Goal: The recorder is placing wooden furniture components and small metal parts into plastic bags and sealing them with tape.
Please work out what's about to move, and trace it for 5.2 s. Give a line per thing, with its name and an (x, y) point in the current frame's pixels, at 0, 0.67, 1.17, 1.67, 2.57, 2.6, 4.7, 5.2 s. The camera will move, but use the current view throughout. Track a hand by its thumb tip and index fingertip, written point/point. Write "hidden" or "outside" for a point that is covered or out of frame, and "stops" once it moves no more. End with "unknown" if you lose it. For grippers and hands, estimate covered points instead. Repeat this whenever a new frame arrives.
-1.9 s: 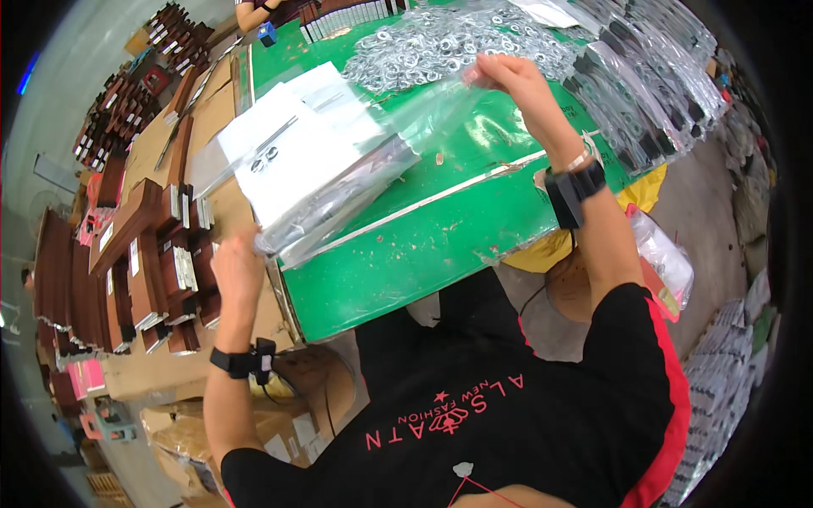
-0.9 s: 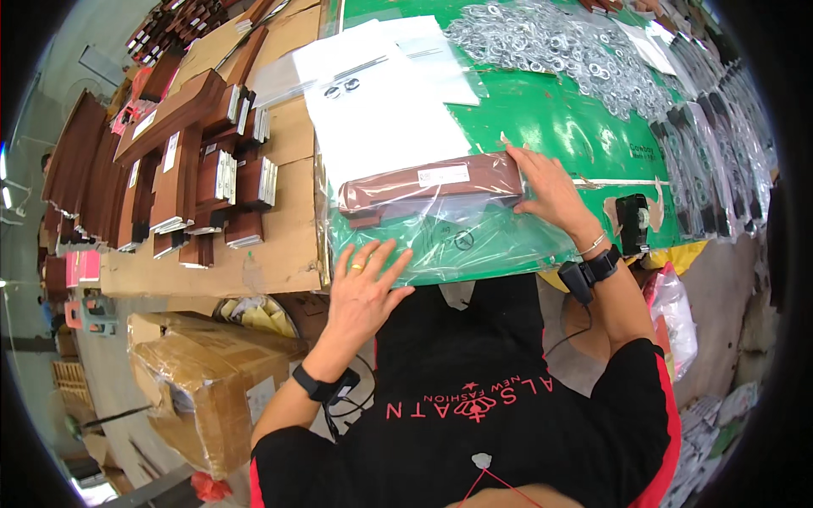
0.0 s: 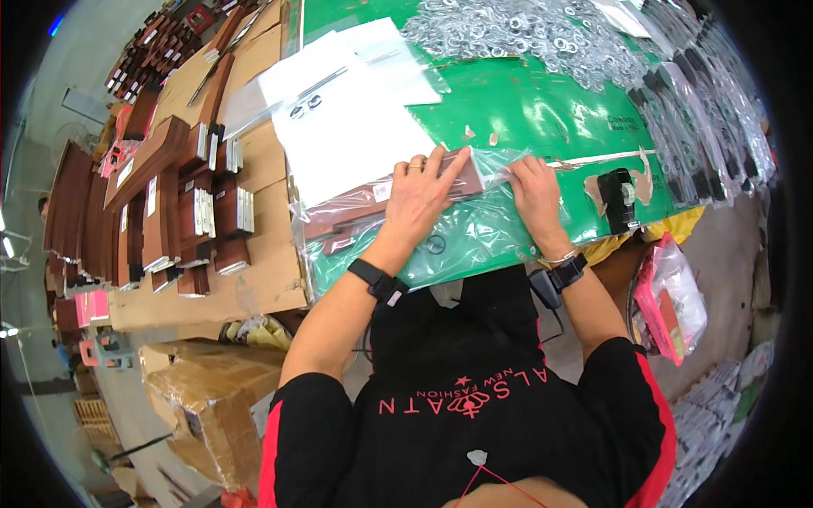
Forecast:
clear plastic bag with brown wooden parts: (396, 218) (405, 208) (412, 202) (404, 206) (404, 211) (402, 211) (395, 215) (395, 215)
small packet of metal washers: hidden hidden hidden hidden (554, 60) (552, 62) hidden (401, 235)
left hand: (445, 204)/(464, 150) (482, 197)/(488, 175) (481, 198)/(485, 180) (473, 197)/(467, 186) (475, 213)/(483, 176) (476, 216)/(483, 177) (549, 145)/(546, 143) (494, 230)/(506, 211)
right hand: (511, 180)/(511, 170) (508, 152)/(519, 134) (509, 143)/(527, 125) (510, 166)/(516, 143) (538, 75)/(552, 63) (539, 75)/(553, 66) (509, 209)/(503, 201) (516, 191)/(496, 180)

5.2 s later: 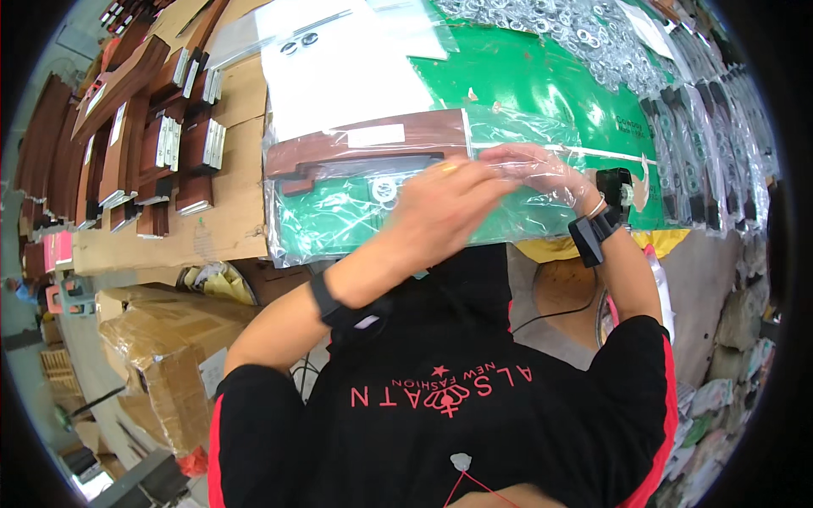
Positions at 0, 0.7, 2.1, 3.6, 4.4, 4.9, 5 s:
clear plastic bag with brown wooden parts: (379, 168) (379, 172) (374, 166) (385, 159) (379, 158) (387, 149) (384, 151)
small packet of metal washers: (384, 190) (388, 190) hidden (360, 168) hidden hidden hidden
left hand: (487, 203)/(505, 184) (414, 237)/(432, 227) (369, 243)/(368, 212) (354, 183)/(350, 165) (437, 161)/(463, 135) (469, 159)/(488, 129) (470, 153)/(476, 133)
right hand: (513, 166)/(493, 151) (404, 168)/(372, 116) (334, 163)/(305, 112) (465, 162)/(463, 110) (516, 121)/(542, 128) (520, 119)/(546, 114) (512, 119)/(541, 113)

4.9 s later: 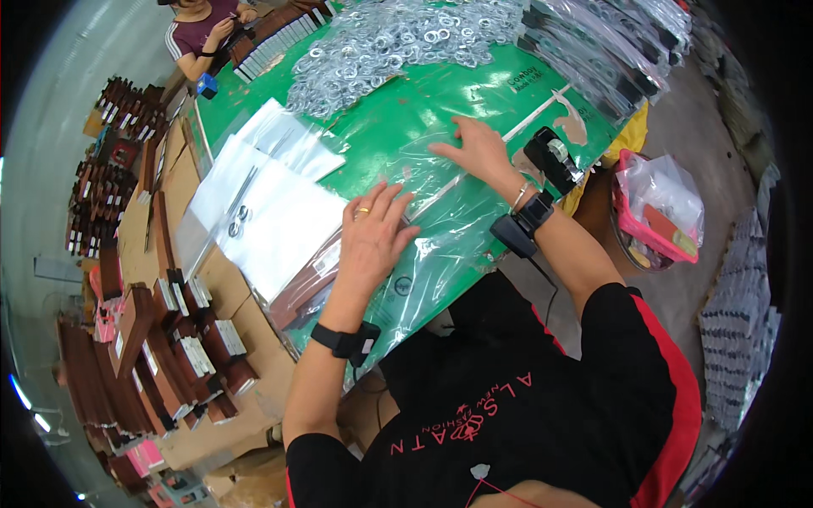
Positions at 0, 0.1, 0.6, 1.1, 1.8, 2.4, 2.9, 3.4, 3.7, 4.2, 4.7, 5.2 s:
clear plastic bag with brown wooden parts: (353, 264) (353, 267) (357, 271) (341, 273) (355, 265) (343, 283) (355, 277) (358, 276) (358, 275) (357, 281) (344, 276) (343, 274)
left hand: (414, 231)/(410, 197) (412, 225)/(406, 205) (416, 217)/(406, 211) (380, 191)/(386, 191) (355, 165)/(366, 163) (354, 224)/(372, 201) (365, 227)/(364, 204) (381, 248)/(368, 203) (378, 253)/(368, 201) (377, 256)/(369, 207) (377, 254)/(370, 225) (348, 244)/(343, 215)
right hand: (436, 156)/(453, 133) (431, 161)/(449, 135) (423, 163)/(429, 159) (391, 175)/(397, 173) (391, 214)/(383, 201) (375, 296)/(363, 272) (444, 265)/(443, 223) (463, 239)/(460, 231) (446, 240)/(442, 228) (440, 249)/(418, 240) (386, 224)/(380, 218) (378, 217)/(367, 209)

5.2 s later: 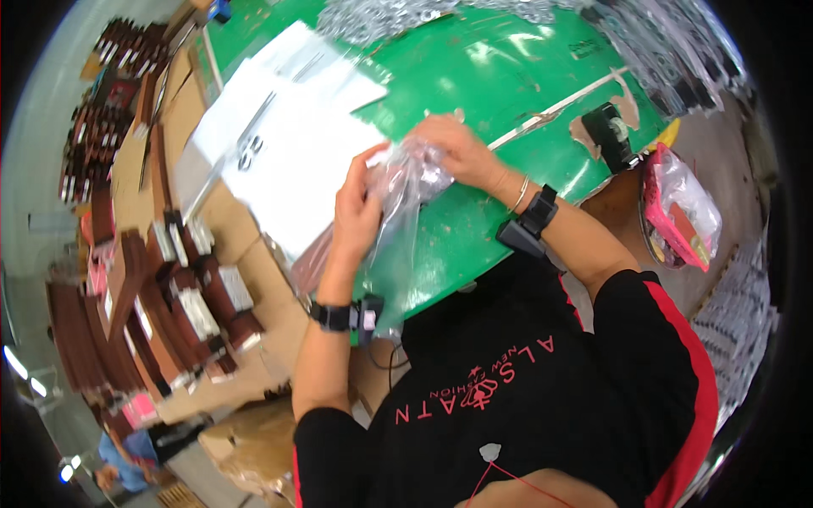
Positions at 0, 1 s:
left hand: (385, 185)/(382, 152) (279, 240)/(270, 228)

